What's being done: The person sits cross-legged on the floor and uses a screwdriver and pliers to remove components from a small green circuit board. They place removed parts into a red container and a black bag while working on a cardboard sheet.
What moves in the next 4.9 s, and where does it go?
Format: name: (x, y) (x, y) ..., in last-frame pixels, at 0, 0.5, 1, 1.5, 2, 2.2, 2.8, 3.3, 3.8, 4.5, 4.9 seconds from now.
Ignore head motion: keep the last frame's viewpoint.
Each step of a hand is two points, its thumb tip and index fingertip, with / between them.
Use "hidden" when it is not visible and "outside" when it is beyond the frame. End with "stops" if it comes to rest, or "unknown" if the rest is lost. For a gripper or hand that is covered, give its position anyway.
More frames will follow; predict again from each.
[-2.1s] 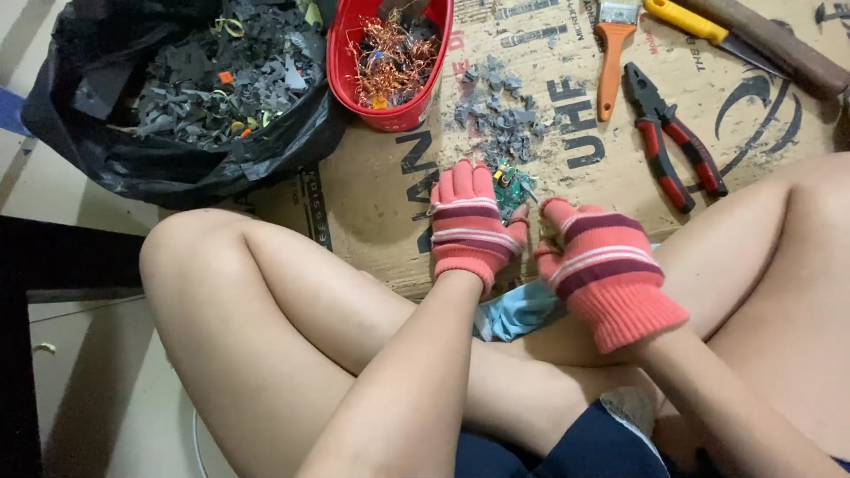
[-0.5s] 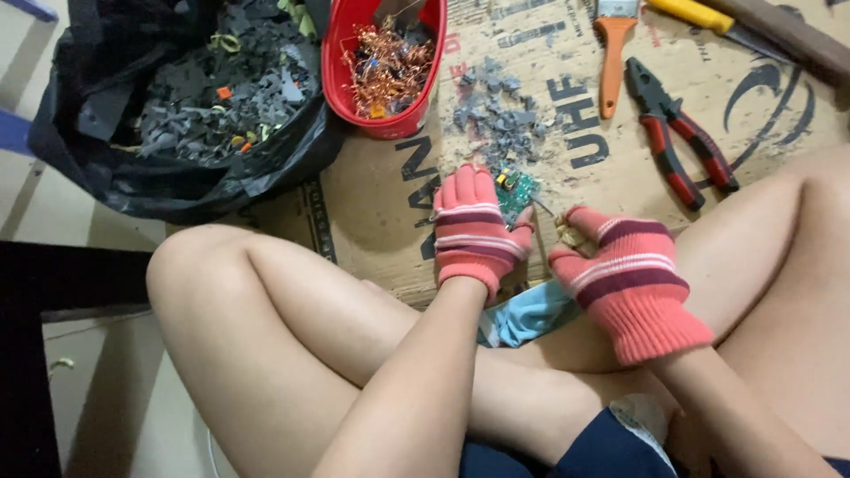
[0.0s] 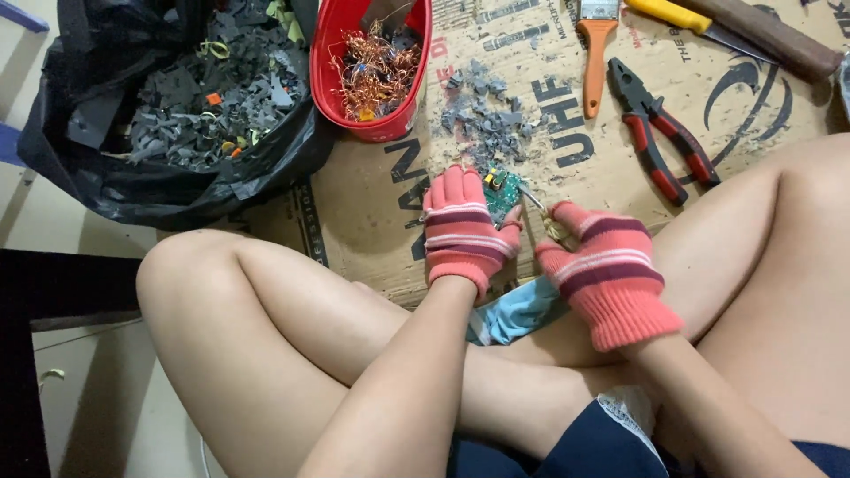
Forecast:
small green circuit board: (499, 191) (501, 190) (502, 188) (500, 186) (509, 199) (509, 205) (504, 218) (507, 220) (505, 217) stops
screwdriver with wrapped handle: (554, 226) (555, 225) (551, 243) (533, 241) (543, 204) (558, 215) (554, 175) (537, 148) (498, 178) (554, 185) (552, 180)
left hand: (519, 213)/(476, 172) (517, 213)/(472, 167) (514, 218)/(474, 167) (511, 218)/(472, 167) (520, 227)/(482, 180) (512, 234)/(486, 181) (525, 233)/(471, 202) (523, 239)/(476, 197) (522, 234)/(477, 195) (522, 242)/(474, 204) (516, 239)/(473, 205)
right hand: (542, 244)/(548, 216) (548, 239)/(555, 208) (541, 263)/(545, 228) (522, 259)/(530, 232) (538, 215)/(547, 197) (563, 240)/(556, 205) (560, 192)/(556, 169) (552, 147)/(541, 133) (515, 150)/(535, 155) (569, 199)/(554, 193) (580, 172)/(564, 179)

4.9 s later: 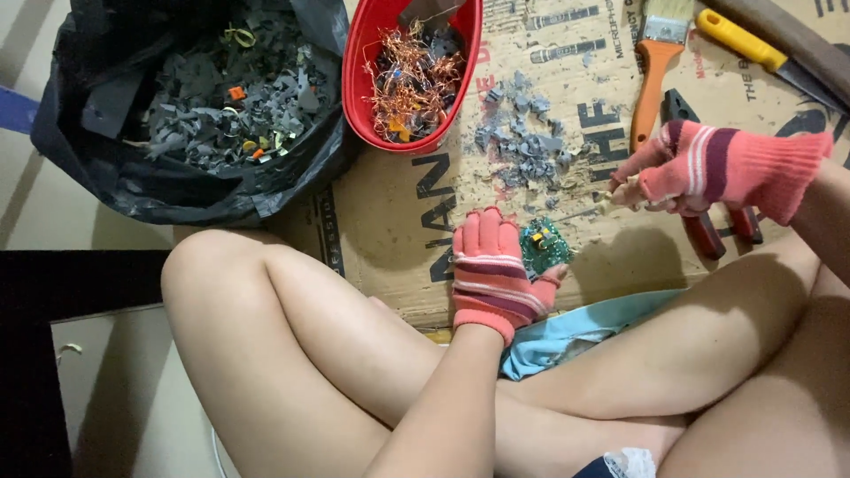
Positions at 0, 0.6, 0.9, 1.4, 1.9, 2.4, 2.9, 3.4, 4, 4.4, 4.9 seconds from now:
screwdriver with wrapped handle: (604, 204) (591, 209) (588, 205) (594, 230) (600, 255) (612, 226) (596, 202) (599, 218) (591, 232) (571, 222) (605, 214)
right hand: (639, 202)/(617, 204) (603, 214)/(600, 206) (603, 207)/(604, 188) (575, 195)/(602, 217) (604, 273)/(610, 254) (621, 234)/(610, 224) (631, 197)/(601, 193) (640, 238)/(600, 216) (625, 256)/(602, 252) (580, 228)/(566, 225) (629, 216)/(610, 209)

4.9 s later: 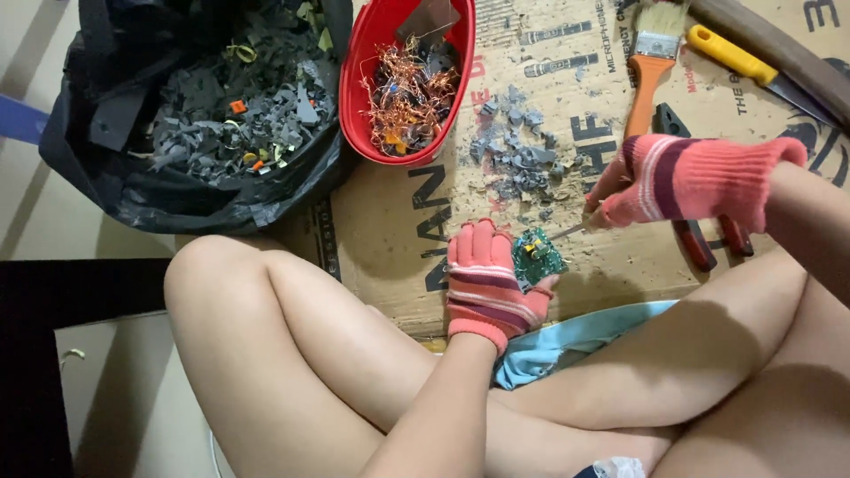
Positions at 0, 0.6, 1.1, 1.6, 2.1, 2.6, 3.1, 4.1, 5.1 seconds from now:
small green circuit board: (535, 256) (534, 258) (531, 257) (532, 255) (534, 255) (536, 252) (536, 251) (549, 249) (559, 247)
screwdriver with wrapped handle: (592, 222) (558, 210) (574, 220) (585, 245) (571, 200) (568, 200) (593, 221) (569, 244) (614, 274)
left hand: (551, 279)/(508, 236) (548, 284)/(507, 236) (541, 279)/(507, 236) (551, 273)/(506, 233) (548, 275)/(506, 235) (545, 281)/(507, 229) (555, 273)/(509, 236) (567, 271)/(519, 223) (575, 277)/(527, 224)
right hand: (614, 223)/(597, 216) (572, 201)/(566, 194) (610, 217)/(570, 215) (599, 265)/(589, 239) (584, 216)/(556, 206) (589, 197)/(560, 194) (612, 227)/(602, 220) (580, 259)/(578, 265) (606, 281)/(614, 263)

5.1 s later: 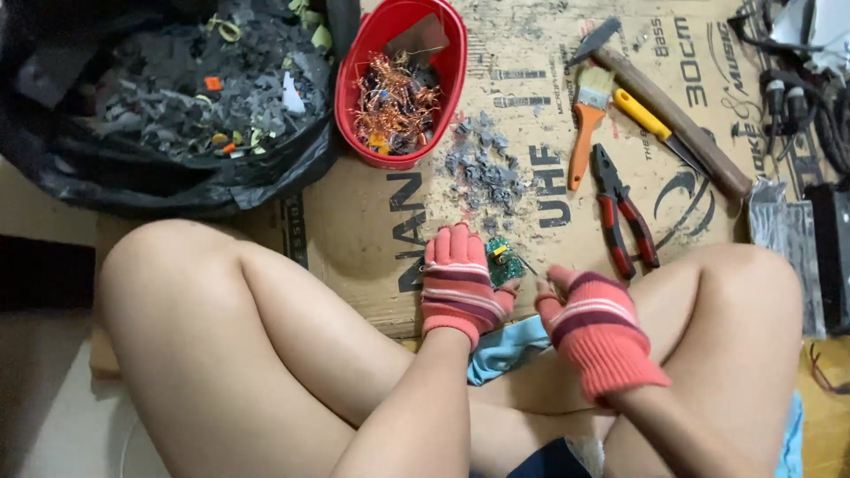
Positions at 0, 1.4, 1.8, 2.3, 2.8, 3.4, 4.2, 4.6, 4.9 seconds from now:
screwdriver with wrapped handle: (545, 285) (541, 256) (528, 259) (529, 264) (536, 265) (554, 264) (555, 254) (557, 251) (550, 242)
right hand: (541, 291)/(544, 277) (549, 277)/(549, 261) (535, 280)/(532, 275) (532, 284)/(530, 275) (537, 279)/(533, 264) (557, 281)/(562, 281) (560, 274)/(556, 250) (568, 263)/(565, 253) (558, 257)/(555, 246)

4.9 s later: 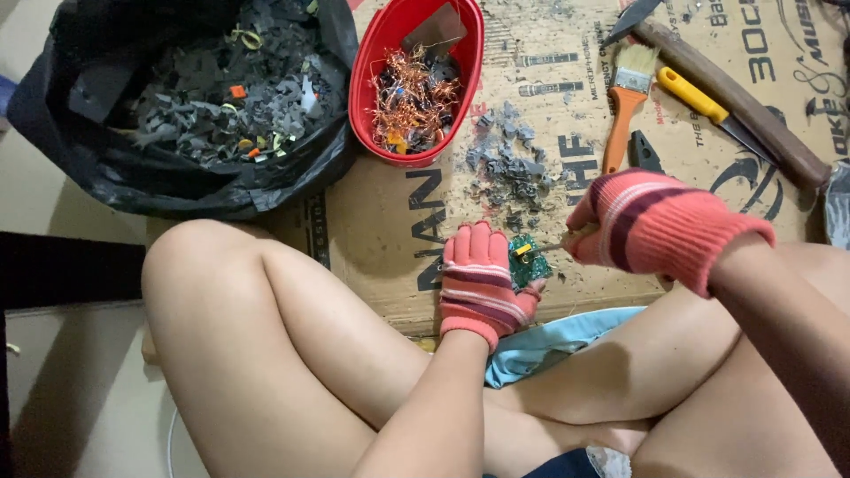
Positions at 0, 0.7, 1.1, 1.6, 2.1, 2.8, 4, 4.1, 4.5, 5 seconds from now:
small green circuit board: (526, 260) (518, 260) (518, 267) (522, 257) (530, 257) (525, 257) (541, 297) (546, 300) (540, 278) (526, 260)
screwdriver with wrapped handle: (571, 239) (546, 240) (516, 251) (549, 279) (552, 241) (565, 285) (673, 353) (713, 352) (671, 402) (582, 313)
left hand: (537, 282)/(498, 232) (524, 284)/(491, 234) (528, 294)/(495, 249) (535, 278)/(498, 238) (544, 283)/(502, 233) (534, 285)/(502, 241) (527, 285)/(494, 254) (528, 300)/(488, 272) (542, 290)/(495, 252) (500, 252)/(482, 219)
right hand: (579, 255)/(578, 243) (571, 251)/(560, 241) (551, 260)/(539, 248) (573, 318)/(562, 291) (571, 256)/(558, 252) (563, 307)/(563, 284) (637, 314)/(640, 279) (680, 314)/(683, 278) (622, 345)/(621, 304) (564, 306)/(564, 283)

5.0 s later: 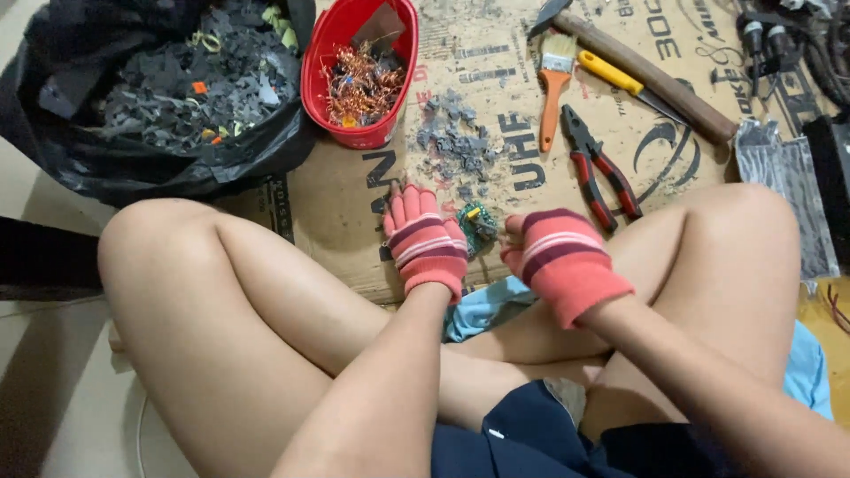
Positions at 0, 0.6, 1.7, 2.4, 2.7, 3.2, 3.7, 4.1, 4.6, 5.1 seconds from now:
small green circuit board: (474, 226) (468, 212) (469, 216) (466, 209) (480, 217) (476, 244) (495, 232) (465, 185) stops
screwdriver with wrapped handle: (510, 239) (450, 155) (497, 221) (492, 206) (541, 216) (535, 232) stops
red and black pliers: (592, 165) (592, 165) (592, 165) (592, 165) (592, 165) (585, 171) (599, 124) (536, 239) (522, 224) (517, 242)
left hand: (450, 221)/(430, 193) (445, 215)/(427, 185) (446, 213)/(431, 187) (441, 208)/(431, 181) (455, 215)/(434, 184) (469, 272)/(433, 245) (477, 252)/(452, 209) (474, 254)/(448, 189) (461, 262)/(455, 210) (441, 283)/(450, 246)
right hand: (508, 255)/(508, 238) (489, 173)/(496, 166) (507, 264)/(513, 245) (502, 233)/(508, 215) (534, 220)/(537, 209) (589, 229)/(617, 192) (605, 175)/(603, 170) (590, 308)/(552, 279) (576, 296)/(538, 241) (538, 305)/(510, 282)

